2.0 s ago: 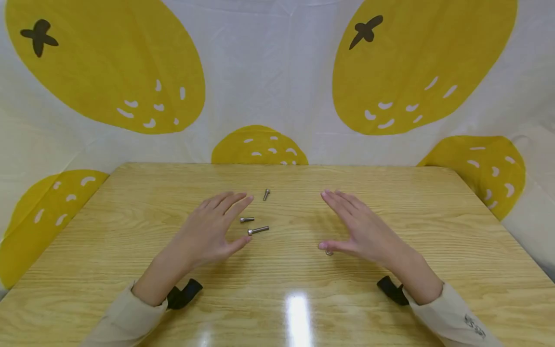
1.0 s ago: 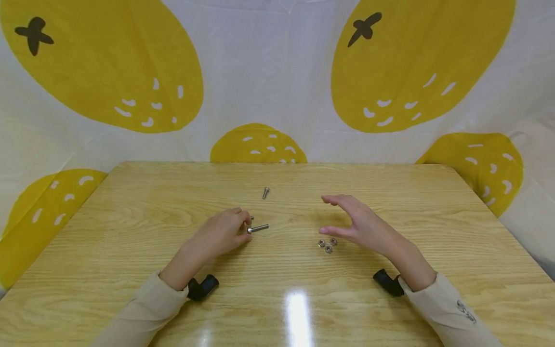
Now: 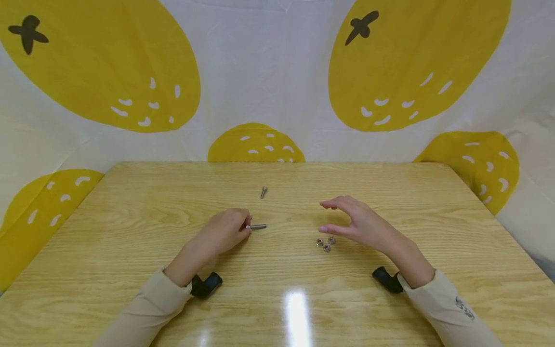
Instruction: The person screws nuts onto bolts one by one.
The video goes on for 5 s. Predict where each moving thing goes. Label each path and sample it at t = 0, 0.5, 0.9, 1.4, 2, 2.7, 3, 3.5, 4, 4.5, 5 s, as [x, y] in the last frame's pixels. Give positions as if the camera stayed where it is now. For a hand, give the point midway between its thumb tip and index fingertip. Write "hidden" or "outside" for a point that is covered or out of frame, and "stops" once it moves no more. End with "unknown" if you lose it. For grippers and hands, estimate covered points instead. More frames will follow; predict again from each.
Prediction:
long silver bolt: [256, 227] [258, 220] [263, 211] [268, 204] [272, 205] [277, 208] [278, 209] [277, 208] [278, 209] [281, 210] [286, 213]
silver hex nut: [320, 242] [320, 242] [320, 242] [320, 242] [320, 242] [319, 242] [318, 239] [315, 235] [313, 230] [313, 212] [306, 211]
left hand: [247, 232] [250, 226] [254, 216] [257, 208] [261, 209] [266, 212] [266, 212] [266, 212] [267, 213] [270, 215] [274, 217]
right hand: [321, 220] [321, 220] [322, 220] [324, 221] [318, 241] [316, 245] [316, 244] [316, 243] [313, 234] [314, 217] [308, 213]

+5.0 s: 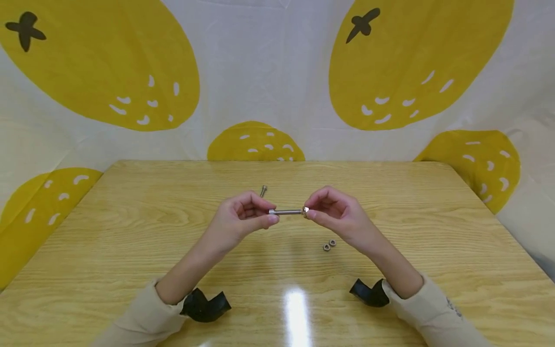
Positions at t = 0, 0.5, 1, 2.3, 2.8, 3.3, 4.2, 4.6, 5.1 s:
right hand: [308, 213] [304, 213] [301, 217] [302, 223] [304, 213] [302, 211] [302, 207] [303, 214] [303, 212]

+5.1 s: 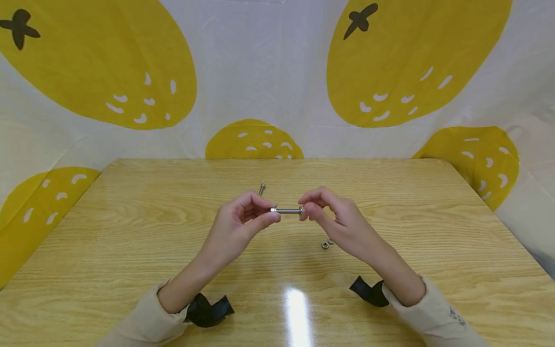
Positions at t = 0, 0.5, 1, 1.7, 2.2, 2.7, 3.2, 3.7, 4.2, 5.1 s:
right hand: [301, 210] [300, 218] [296, 219] [306, 228] [299, 218] [300, 221] [300, 220] [299, 220] [304, 221] [300, 224]

